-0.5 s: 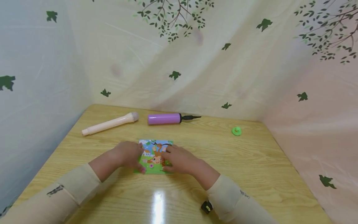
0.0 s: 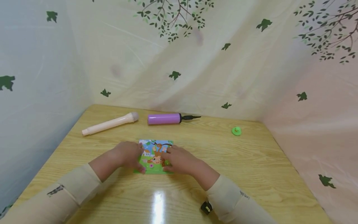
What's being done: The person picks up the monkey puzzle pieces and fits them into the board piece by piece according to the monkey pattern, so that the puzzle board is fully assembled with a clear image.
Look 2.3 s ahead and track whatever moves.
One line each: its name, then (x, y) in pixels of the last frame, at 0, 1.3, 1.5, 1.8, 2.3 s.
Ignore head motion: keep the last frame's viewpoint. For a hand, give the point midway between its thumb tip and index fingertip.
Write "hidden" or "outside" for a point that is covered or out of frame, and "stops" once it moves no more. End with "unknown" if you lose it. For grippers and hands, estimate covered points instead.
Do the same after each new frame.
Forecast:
right hand: (164, 166) (167, 176) (167, 175) (158, 173) (159, 177)

